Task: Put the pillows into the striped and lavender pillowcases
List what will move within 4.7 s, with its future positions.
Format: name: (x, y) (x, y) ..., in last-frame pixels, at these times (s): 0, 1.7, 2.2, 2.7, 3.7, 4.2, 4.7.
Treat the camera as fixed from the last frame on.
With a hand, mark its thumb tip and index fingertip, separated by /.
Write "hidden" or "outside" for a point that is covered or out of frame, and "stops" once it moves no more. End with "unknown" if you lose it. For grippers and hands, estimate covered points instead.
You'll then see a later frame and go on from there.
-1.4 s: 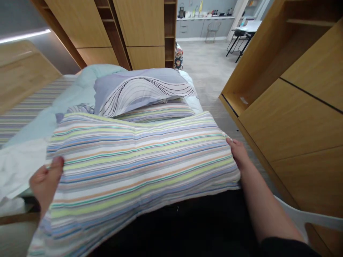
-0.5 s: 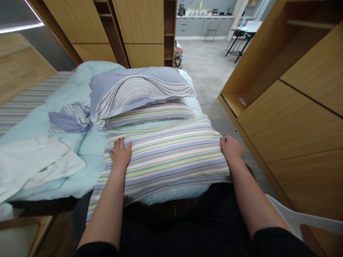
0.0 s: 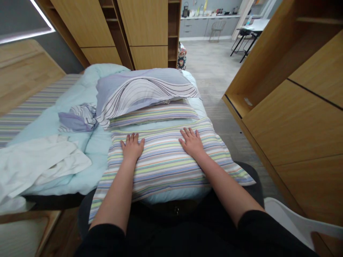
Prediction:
striped pillowcase: (163, 158) (167, 160) (168, 165) (168, 166) (169, 151) (168, 153) (166, 178)
left hand: (143, 139)/(138, 134) (113, 144)/(111, 142) unknown
right hand: (180, 139)/(181, 130) (216, 140)/(216, 141) (206, 143)/(208, 144) (221, 158)/(220, 156) (202, 150)/(207, 140) unknown

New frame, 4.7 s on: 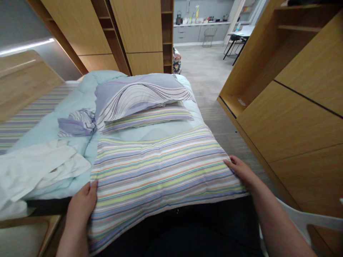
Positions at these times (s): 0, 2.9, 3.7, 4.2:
striped pillowcase: (163, 177) (137, 77) (134, 75) (141, 73)
left hand: (96, 181)/(97, 185) (83, 91)/(79, 94) (140, 156)/(140, 158) (126, 80)/(123, 79)
right hand: (224, 159)/(223, 160) (191, 84)/(192, 78) (190, 148)/(187, 145) (190, 148)/(188, 145)

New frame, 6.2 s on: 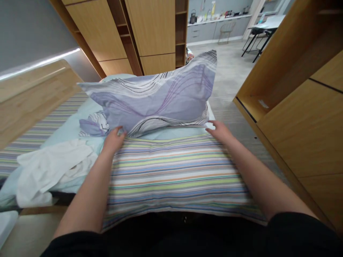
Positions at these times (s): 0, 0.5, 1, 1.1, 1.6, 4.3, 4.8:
striped pillowcase: (177, 175) (172, 163) (180, 160) (180, 158) (181, 159) (173, 157) (182, 164)
left hand: (126, 133)/(121, 128) (89, 149)/(89, 144) (116, 186)/(119, 187) (126, 180)/(129, 177) (167, 174)/(171, 171) (123, 178)/(129, 172) (129, 180)/(125, 192)
right hand: (207, 129)/(210, 123) (253, 128)/(248, 125) (245, 171)/(242, 173) (240, 167)/(238, 166) (177, 186)/(169, 175) unknown

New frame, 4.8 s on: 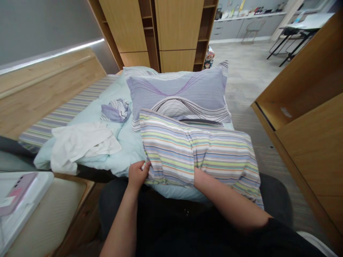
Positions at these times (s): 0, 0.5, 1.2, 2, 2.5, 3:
striped pillowcase: (198, 156) (200, 150) (198, 153) (206, 151) (198, 160) hidden
white pillow insert: hidden hidden (231, 197) (179, 186) (182, 210) (193, 223)
left hand: (148, 162)/(143, 172) (143, 149)/(139, 161) (148, 155)/(147, 164) (159, 147)/(155, 146) (146, 156)/(147, 157) unknown

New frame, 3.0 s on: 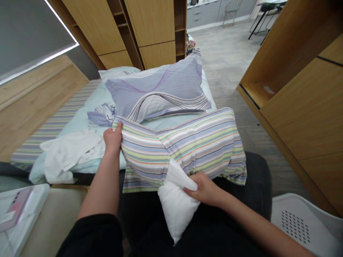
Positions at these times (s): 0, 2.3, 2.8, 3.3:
striped pillowcase: hidden (197, 149) (208, 147) (217, 146)
white pillow insert: (178, 201) hidden (155, 175) (153, 172)
right hand: (186, 190)/(193, 192) (208, 156)/(205, 146) unknown

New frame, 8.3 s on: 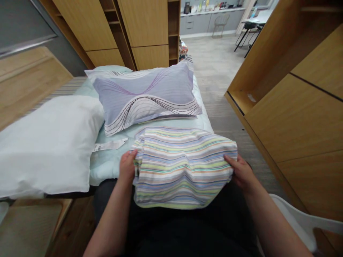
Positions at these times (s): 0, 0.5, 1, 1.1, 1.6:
striped pillowcase: (182, 166) (168, 153) (168, 154) stops
right hand: (223, 156)/(221, 152) (201, 145)/(202, 146) (209, 142)/(209, 145) (205, 150)/(204, 150) (217, 148)/(219, 148)

